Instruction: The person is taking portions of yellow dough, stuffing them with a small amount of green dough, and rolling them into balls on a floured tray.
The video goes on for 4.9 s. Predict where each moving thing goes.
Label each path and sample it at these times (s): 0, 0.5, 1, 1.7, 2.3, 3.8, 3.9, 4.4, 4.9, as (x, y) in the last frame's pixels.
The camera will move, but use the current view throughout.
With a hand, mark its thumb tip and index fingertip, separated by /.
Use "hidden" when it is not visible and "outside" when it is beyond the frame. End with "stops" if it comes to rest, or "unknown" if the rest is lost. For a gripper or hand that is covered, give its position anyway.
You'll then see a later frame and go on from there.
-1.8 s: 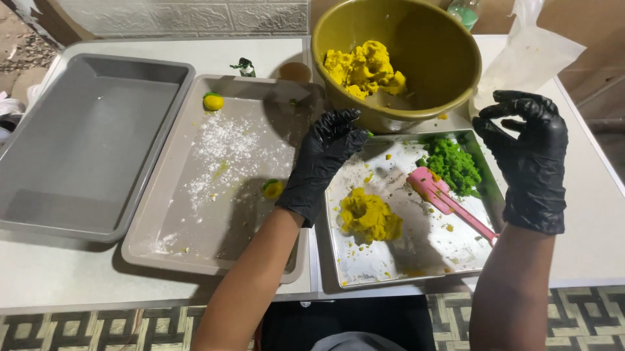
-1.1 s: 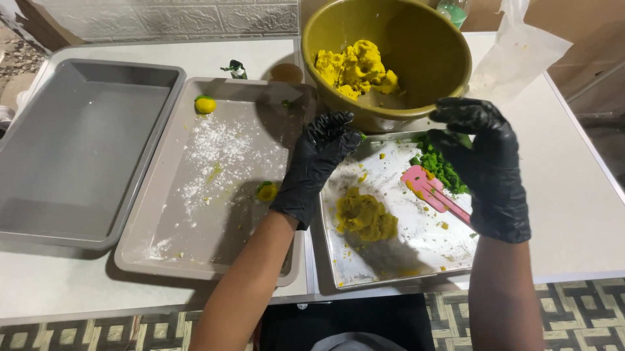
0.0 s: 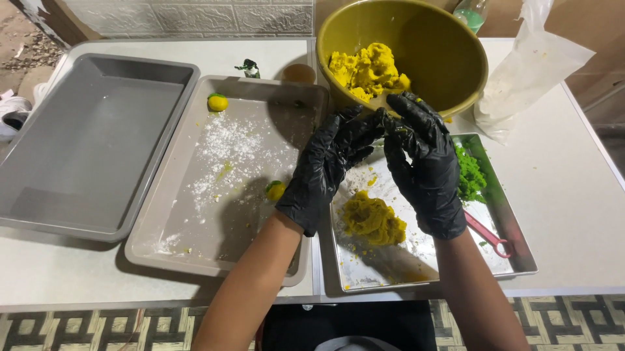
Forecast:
left hand: (328, 116)/(359, 108) (325, 112)/(355, 100) (326, 112)/(356, 103) (319, 109)/(355, 106) (319, 111)/(357, 106) (355, 132)/(386, 126) (352, 130)/(385, 122) (352, 128)/(384, 121) (347, 129)/(380, 121)
right hand: (388, 131)/(388, 107) (379, 141)/(373, 117) (364, 150)/(367, 114) (359, 160)/(363, 124) (372, 148)/(376, 112) (393, 153)/(396, 140) (400, 152)/(402, 140) (405, 147)/(423, 110) (402, 143)/(409, 130)

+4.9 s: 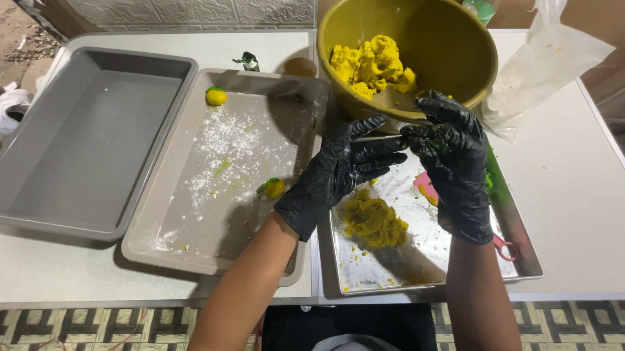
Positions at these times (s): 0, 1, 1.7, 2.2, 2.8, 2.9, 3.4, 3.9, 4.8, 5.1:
small piece of green dough: hidden (400, 142) (391, 125) (375, 114) (381, 118) (384, 121) hidden hidden hidden hidden
left hand: (348, 124)/(383, 116) (351, 123)/(378, 119) (335, 110)/(369, 108) (320, 106)/(353, 100) (324, 109)/(356, 102) (328, 110)/(360, 104) (344, 120)/(368, 105) (352, 120)/(376, 105) (356, 122)/(380, 107) (358, 122)/(382, 110)
right hand: (406, 140)/(413, 125) (410, 126)/(418, 123) unknown

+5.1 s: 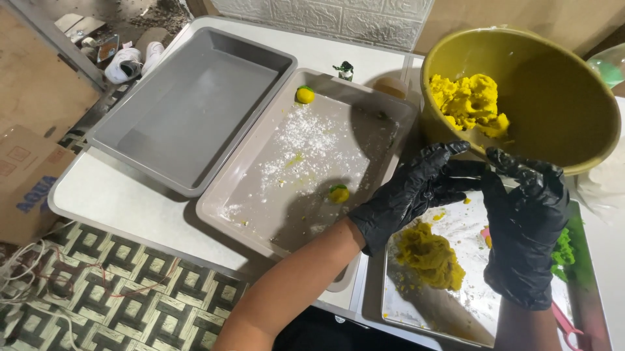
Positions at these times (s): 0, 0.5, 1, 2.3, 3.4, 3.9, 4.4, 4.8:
left hand: (447, 149)/(472, 145) (446, 152)/(468, 145) (446, 152)/(468, 142) (438, 145)/(465, 144) (433, 147)/(457, 144) (433, 148)/(458, 146) (435, 150)/(461, 146) (439, 153)/(462, 150)
right hand: (491, 166)/(506, 160) (494, 162)/(506, 172) (487, 166)/(503, 161) (471, 175)/(496, 163) (528, 222)/(546, 222) (519, 223)/(537, 227) (516, 225)/(537, 231) (551, 221)/(539, 209)

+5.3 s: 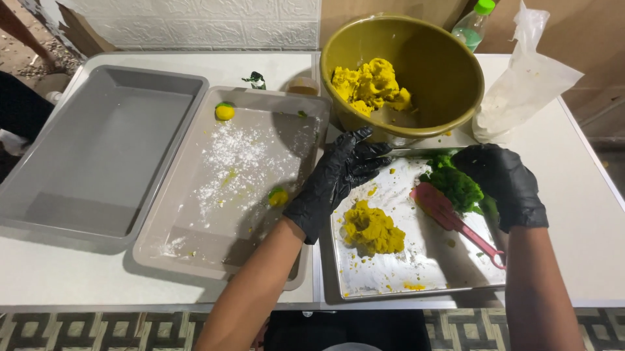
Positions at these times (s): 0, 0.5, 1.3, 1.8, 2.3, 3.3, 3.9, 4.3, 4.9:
small piece of green dough: hidden hidden hidden (412, 163) (379, 160) (381, 158) hidden hidden (381, 156)
left hand: (352, 136)/(371, 128) (356, 133)/(372, 129) (350, 132)/(370, 127) (385, 160)/(390, 147) (377, 158)/(373, 145) (383, 162)/(376, 149) (376, 162)/(372, 149) stops
right hand: (454, 162)/(460, 160) (437, 174)/(441, 159) (445, 173)/(438, 165) (425, 172)/(421, 154) (378, 167)/(389, 155) (382, 159)/(390, 150) (466, 156)/(470, 152) (470, 153)/(476, 150) (381, 162)/(394, 151)

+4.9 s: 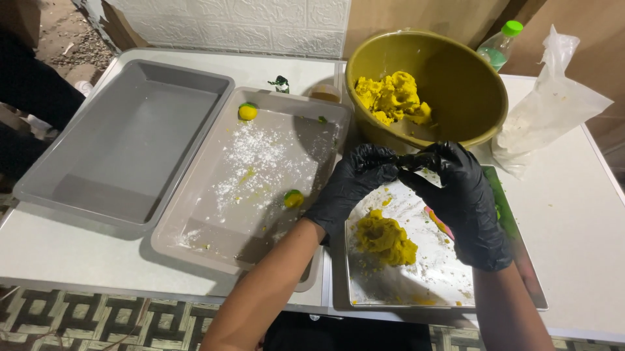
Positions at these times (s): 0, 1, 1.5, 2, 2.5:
left hand: (394, 170)/(390, 154) (387, 160)/(386, 144) (384, 167)/(381, 143) stops
right hand: (398, 171)/(412, 160) (402, 160)/(417, 152) (395, 169)/(405, 162) (474, 157)/(482, 156) (488, 193)/(488, 180)

